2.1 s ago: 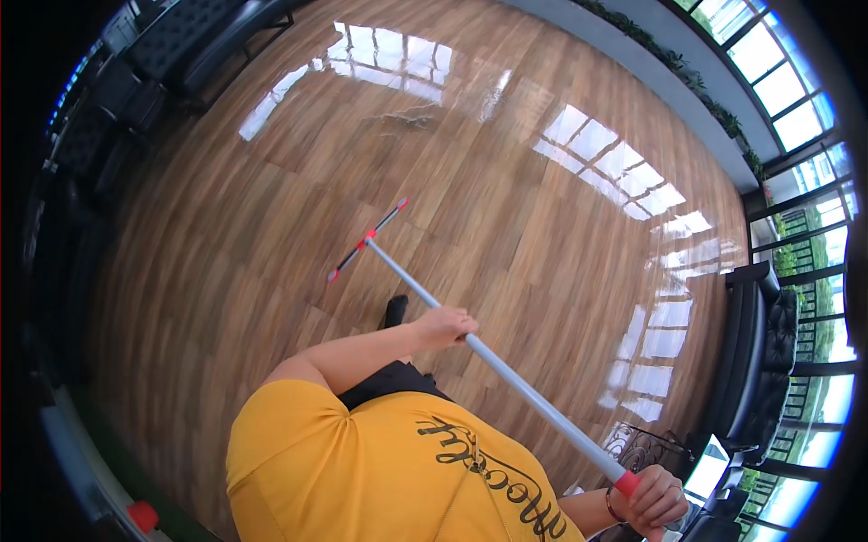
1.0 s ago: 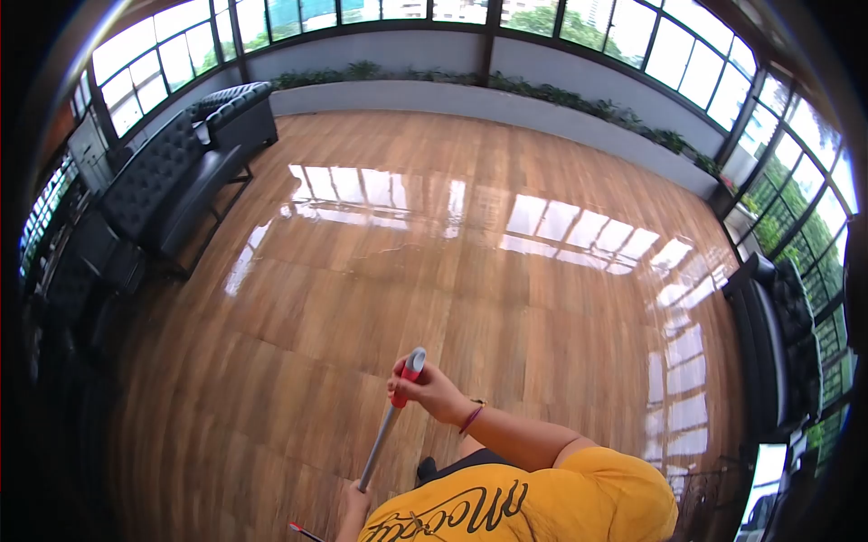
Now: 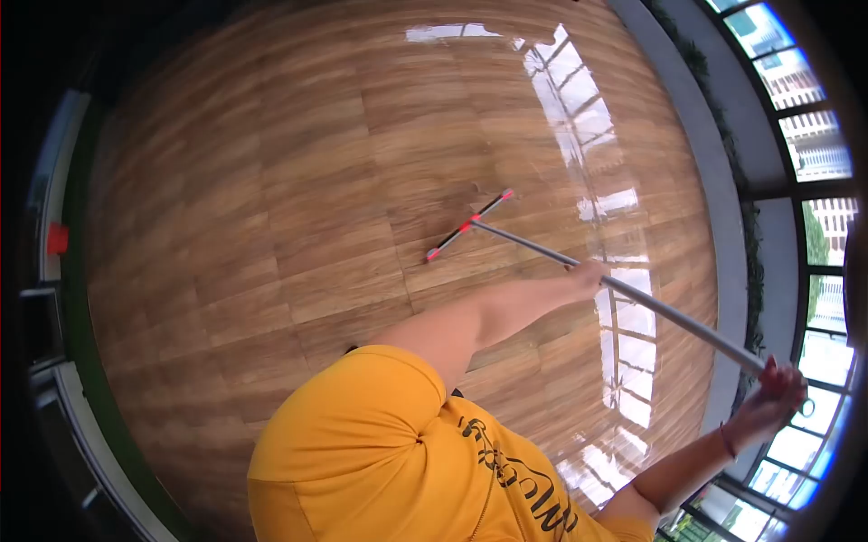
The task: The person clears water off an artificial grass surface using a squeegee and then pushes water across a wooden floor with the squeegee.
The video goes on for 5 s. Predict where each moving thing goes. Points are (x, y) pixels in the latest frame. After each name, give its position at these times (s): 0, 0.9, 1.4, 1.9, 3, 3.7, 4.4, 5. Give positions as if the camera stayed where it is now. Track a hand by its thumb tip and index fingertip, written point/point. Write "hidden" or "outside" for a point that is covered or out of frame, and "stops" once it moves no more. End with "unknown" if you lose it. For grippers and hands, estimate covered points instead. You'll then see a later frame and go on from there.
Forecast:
floor squeegee with grey pole and red fittings: (553, 255) (219, 154) (261, 165) (259, 330) (182, 181) (82, 235) (117, 188) (295, 49)
left hand: (599, 286)/(598, 284) (240, 173)/(234, 173) (318, 204)/(318, 205) (325, 409)/(325, 407) (218, 250)/(222, 243) (95, 290)/(100, 283) (156, 223)/(156, 218) (307, 112)/(310, 109)
right hand: (794, 384)/(793, 376) (256, 151)/(257, 153) (392, 257)/(382, 266) unknown

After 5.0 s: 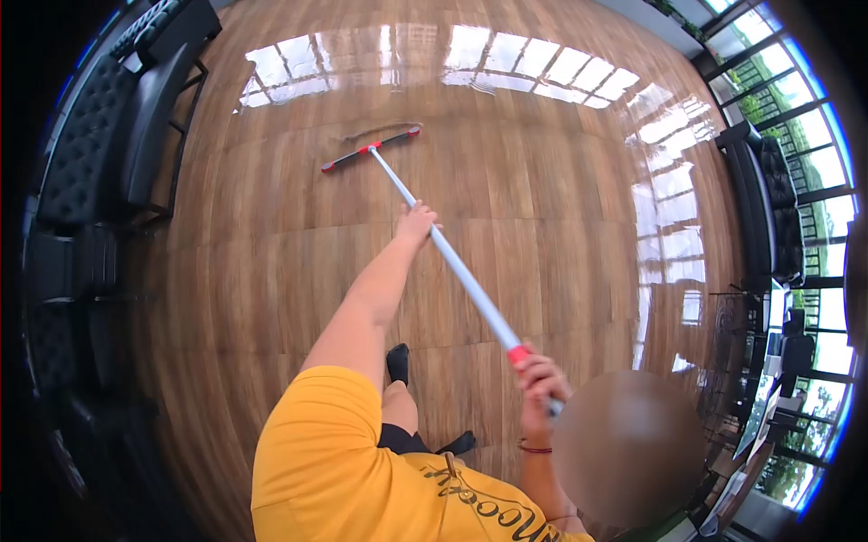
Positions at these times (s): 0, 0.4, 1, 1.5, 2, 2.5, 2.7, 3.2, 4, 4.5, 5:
floor squeegee with grey pole and red fittings: (410, 199) (541, 331) (575, 156) (605, 207) (498, 335) (419, 506) outside outside (170, 352) (179, 259) (196, 129)
left hand: (442, 232)/(436, 230) (569, 387)/(577, 383) (571, 203)/(570, 199) (601, 258)/(595, 259) (462, 294)/(467, 288) (408, 424)/(413, 418) (403, 509)/(409, 508) outside (242, 386)/(246, 389) (249, 301)/(250, 300) (263, 168)/(265, 166)

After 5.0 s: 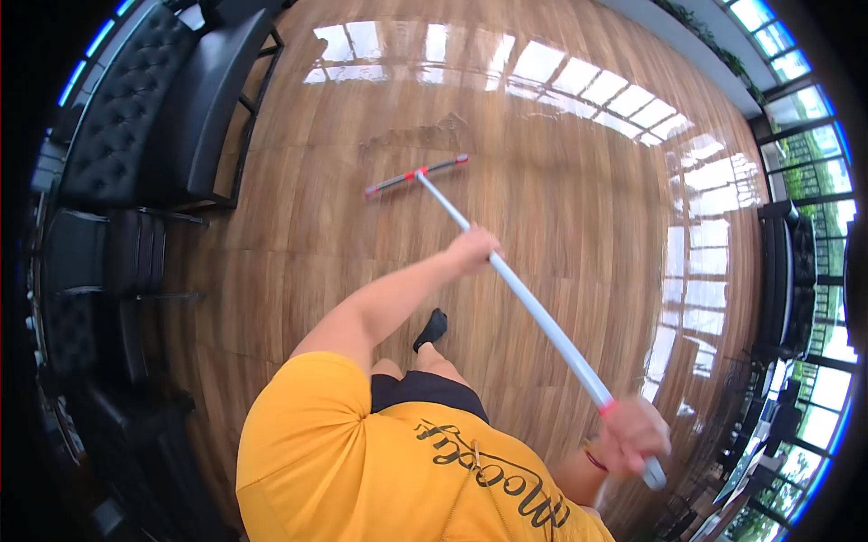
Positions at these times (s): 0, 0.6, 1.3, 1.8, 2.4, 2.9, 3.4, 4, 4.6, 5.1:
floor squeegee with grey pole and red fittings: (460, 220) (365, 271) (306, 126) (372, 33) (437, 74) (439, 43) (549, 165) (632, 153) (699, 239) (713, 203)
left hand: (494, 264)/(496, 262) (449, 304)/(438, 304) (363, 125)/(360, 134) (433, 23)/(434, 24) (496, 156)/(502, 153) (456, 111)/(460, 111) (568, 267)/(573, 263) (602, 207)/(604, 207) (678, 296)/(679, 295) (677, 254)/(679, 255)
right hand: (640, 466)/(633, 447) (752, 423)/(750, 387) outside outside unknown

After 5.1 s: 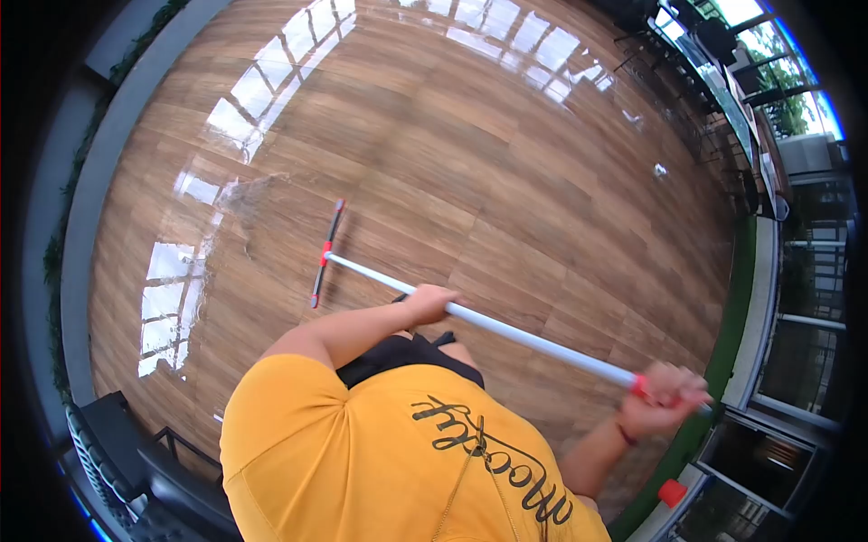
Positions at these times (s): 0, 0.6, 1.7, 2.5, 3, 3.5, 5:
floor squeegee with grey pole and red fittings: (399, 285) (493, 178) (440, 38) (509, 5) outside outside outside
left hand: (456, 310)/(459, 305) (515, 217)/(520, 214) (459, 89)/(454, 90) (526, 42)/(526, 42) (575, 19)/(574, 19) outside outside
right hand: (710, 394)/(683, 398) (714, 221)/(703, 234) (627, 24)/(617, 31) (656, 5)/(650, 10) outside outside unknown

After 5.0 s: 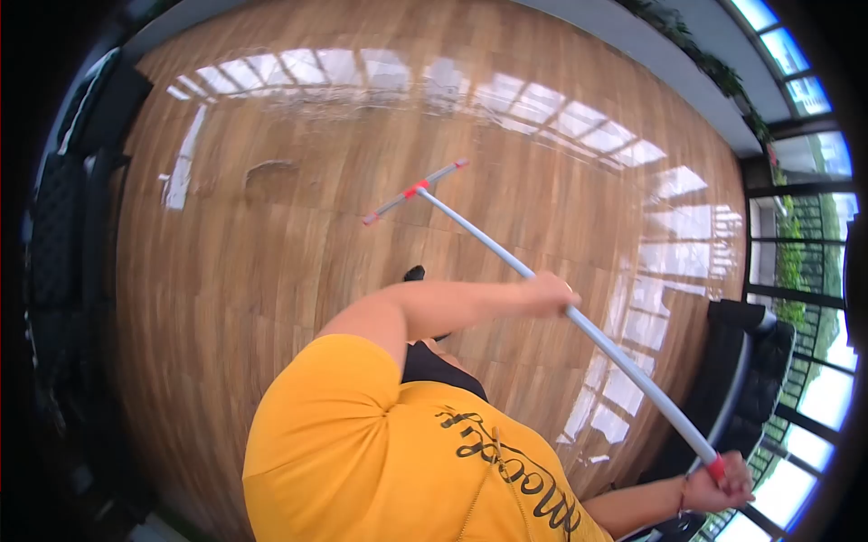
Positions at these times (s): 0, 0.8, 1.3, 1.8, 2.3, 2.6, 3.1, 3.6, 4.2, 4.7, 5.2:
floor squeegee with grey pole and red fittings: (513, 262) (574, 200) (625, 173) (464, 19) (478, 22) (434, 23) (537, 90) (470, 123) (297, 248) (306, 261) (281, 45)
left hand: (562, 314)/(563, 309) (570, 236)/(572, 236) (652, 222)/(650, 222) (496, 57)/(494, 57) (536, 83)/(535, 81) (468, 66)/(467, 65) (558, 139)/(555, 133) (505, 141)/(492, 145) (352, 212)/(345, 214) (337, 234)/(328, 249) (291, 13)/(279, 15)
right hand: (756, 493)/(737, 490) (731, 343)/(711, 348) (812, 292)/(798, 293) (646, 32)/(632, 40) outside (613, 13)/(612, 31) (777, 158)/(761, 158) (719, 145)/(705, 138) outside (265, 90)/(268, 95) outside

